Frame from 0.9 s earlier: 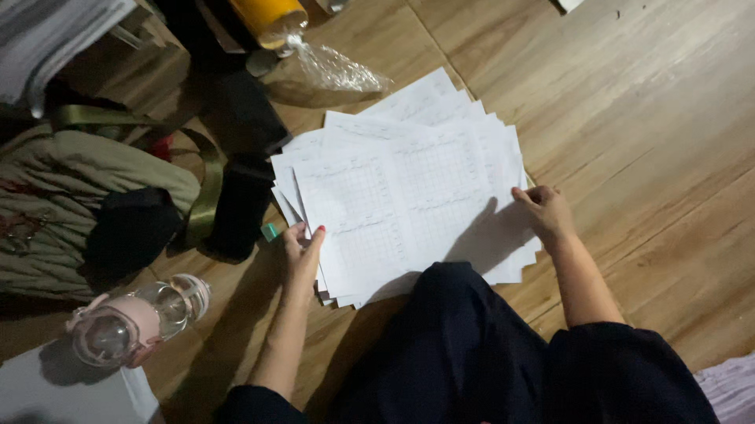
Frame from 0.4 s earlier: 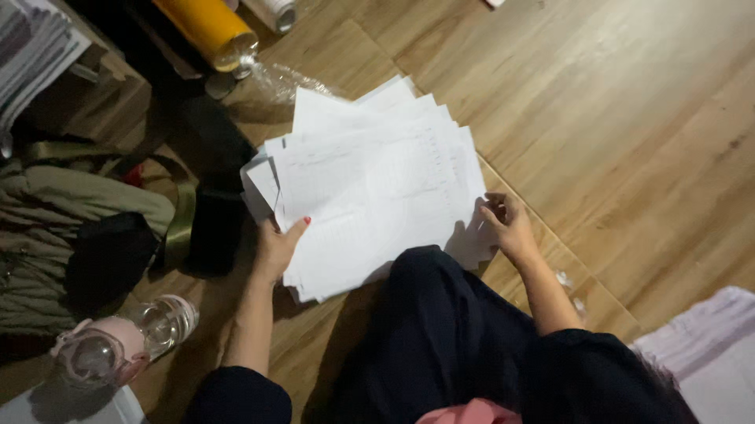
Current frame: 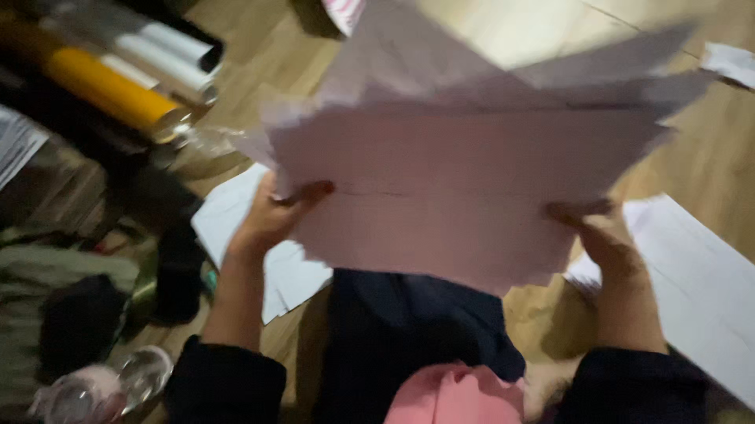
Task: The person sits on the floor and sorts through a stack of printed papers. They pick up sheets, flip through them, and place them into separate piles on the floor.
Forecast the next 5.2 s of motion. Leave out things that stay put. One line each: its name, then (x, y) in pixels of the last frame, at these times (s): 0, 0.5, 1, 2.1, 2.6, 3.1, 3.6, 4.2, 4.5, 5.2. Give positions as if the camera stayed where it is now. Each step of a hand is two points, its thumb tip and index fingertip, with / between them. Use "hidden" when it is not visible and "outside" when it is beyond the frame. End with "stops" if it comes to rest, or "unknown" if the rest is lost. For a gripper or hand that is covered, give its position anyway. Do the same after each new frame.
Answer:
loose bunch of printed sheets: (454, 177) (588, 297) (620, 289) (594, 302) (608, 307) (631, 324) (621, 286) (593, 308) (640, 301) (643, 314)
left hand: (330, 196)/(331, 187) (495, 271)/(488, 254) (525, 259)/(518, 231) (505, 275)/(499, 256) (507, 271)/(511, 258) (524, 272)/(522, 259) (518, 273)/(515, 258) (508, 280)/(506, 258) (531, 265)/(529, 256) (538, 270)/(538, 251)
right hand: (549, 214)/(566, 185) (660, 353)/(669, 357) (671, 358)/(684, 358) (661, 361)/(659, 363) (675, 359)/(675, 350) (701, 368)/(688, 356) (660, 356)/(666, 350) (649, 366)/(664, 349) (685, 366)/(690, 359) (705, 379)/(715, 365)

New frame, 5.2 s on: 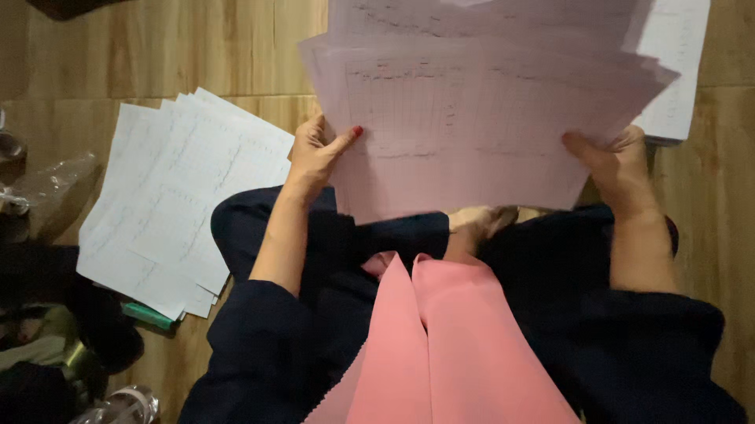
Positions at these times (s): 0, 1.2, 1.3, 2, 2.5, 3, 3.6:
loose bunch of printed sheets: (478, 118) (427, 205) (428, 203) (432, 226) (434, 218) (430, 130) (462, 141)
left hand: (359, 137)/(355, 118) (357, 219)/(359, 198) (353, 213)/(355, 194) (359, 228)/(356, 220) (363, 203)/(355, 210) (338, 146)/(334, 132) (364, 151)/(354, 147)
right hand: (566, 145)/(573, 125) (401, 133)/(412, 130) (402, 130)/(421, 143) (469, 165)/(465, 154) (505, 234)/(503, 226) (533, 151)/(534, 148) (534, 151)/(547, 140)

